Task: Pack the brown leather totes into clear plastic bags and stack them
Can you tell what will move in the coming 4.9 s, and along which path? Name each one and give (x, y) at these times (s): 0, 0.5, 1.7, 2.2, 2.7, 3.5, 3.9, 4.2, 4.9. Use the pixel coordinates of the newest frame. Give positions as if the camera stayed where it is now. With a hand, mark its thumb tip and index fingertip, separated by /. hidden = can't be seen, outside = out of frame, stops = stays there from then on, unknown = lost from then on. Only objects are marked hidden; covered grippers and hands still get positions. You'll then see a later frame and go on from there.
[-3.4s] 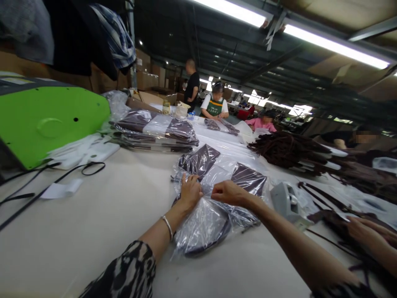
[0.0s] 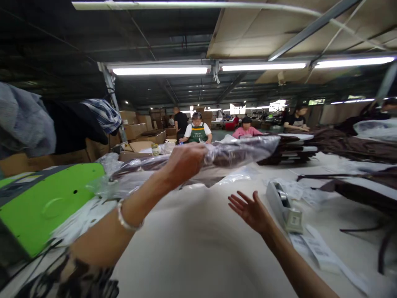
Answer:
brown tote in clear plastic bag: (214, 157) (193, 246) (190, 245) (191, 243) (190, 241) (191, 241) (191, 243) (190, 233) (186, 233)
left hand: (202, 159)/(204, 163) outside/(181, 290) (253, 297)/(260, 285) (235, 265)/(240, 264) (235, 264)/(238, 261) (245, 271)/(242, 268) (247, 273)/(245, 273) (243, 272)/(235, 262) (241, 275)/(228, 258)
right hand: (252, 189)/(238, 192) (279, 254)/(266, 249) (255, 269)/(257, 274) (257, 270)/(245, 260) (265, 288)/(262, 290) (259, 274)/(257, 249) (256, 275)/(251, 250) (261, 270)/(252, 247) (290, 191)/(291, 192)

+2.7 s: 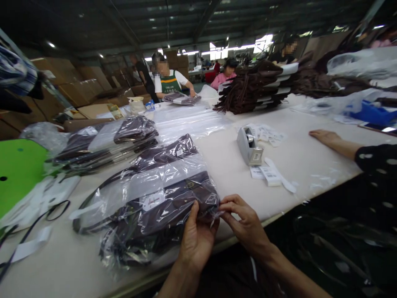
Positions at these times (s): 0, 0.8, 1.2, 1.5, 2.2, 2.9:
left hand: (199, 203)/(203, 199) (208, 205)/(206, 203) (208, 207)/(208, 206) (206, 206)/(201, 200) (205, 208)/(196, 199) (206, 205)/(198, 199)
right hand: (221, 214)/(218, 216) (217, 206)/(220, 187) (216, 206)/(215, 189) (219, 203)/(215, 187) (256, 134)/(257, 135) (264, 154)/(270, 157)

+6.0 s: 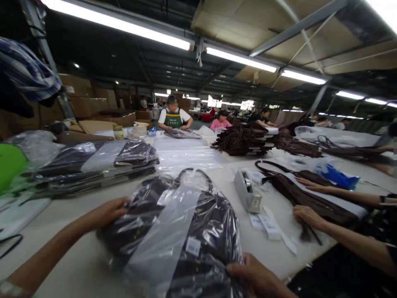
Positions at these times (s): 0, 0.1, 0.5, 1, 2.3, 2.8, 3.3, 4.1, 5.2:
brown tote in clear plastic bag: hidden (180, 217) (183, 204) (185, 204) (176, 207) (176, 207) (177, 207) (180, 206) (176, 210)

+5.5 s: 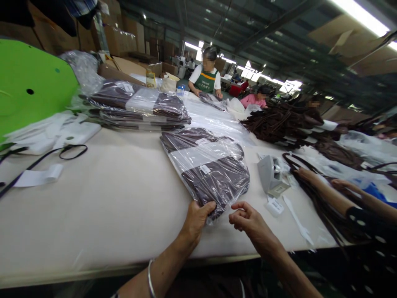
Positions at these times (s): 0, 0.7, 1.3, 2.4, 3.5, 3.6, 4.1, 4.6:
brown tote in clear plastic bag: (206, 167) (204, 168) (204, 169) (208, 169) (216, 169) (217, 169) (216, 171) (215, 172)
strip of clear tape: (229, 206) (234, 196) (218, 208) hidden hidden hidden hidden hidden
right hand: (231, 215)/(233, 209) (236, 199)/(242, 196) (218, 205)/(227, 212) (218, 210)/(220, 208) (219, 206)/(213, 203) (220, 206)/(214, 204) (219, 208)/(211, 207) (218, 211)/(211, 209)

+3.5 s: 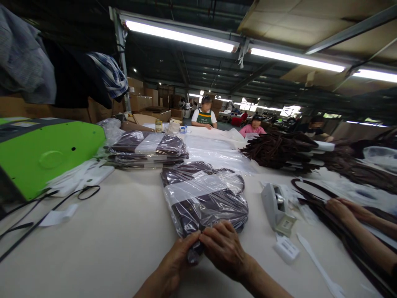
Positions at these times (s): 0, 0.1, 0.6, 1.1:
right hand: (205, 242)/(200, 239) (206, 243)/(200, 240) (207, 245)/(200, 244) (207, 250)/(200, 248)

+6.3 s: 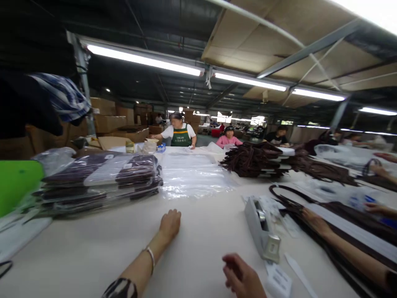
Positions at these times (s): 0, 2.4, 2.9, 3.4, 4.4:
brown leather tote with white band: hidden hidden outside outside (181, 285)
left hand: (177, 218)/(180, 217) (185, 205)/(191, 206) outside/(76, 293) outside unknown

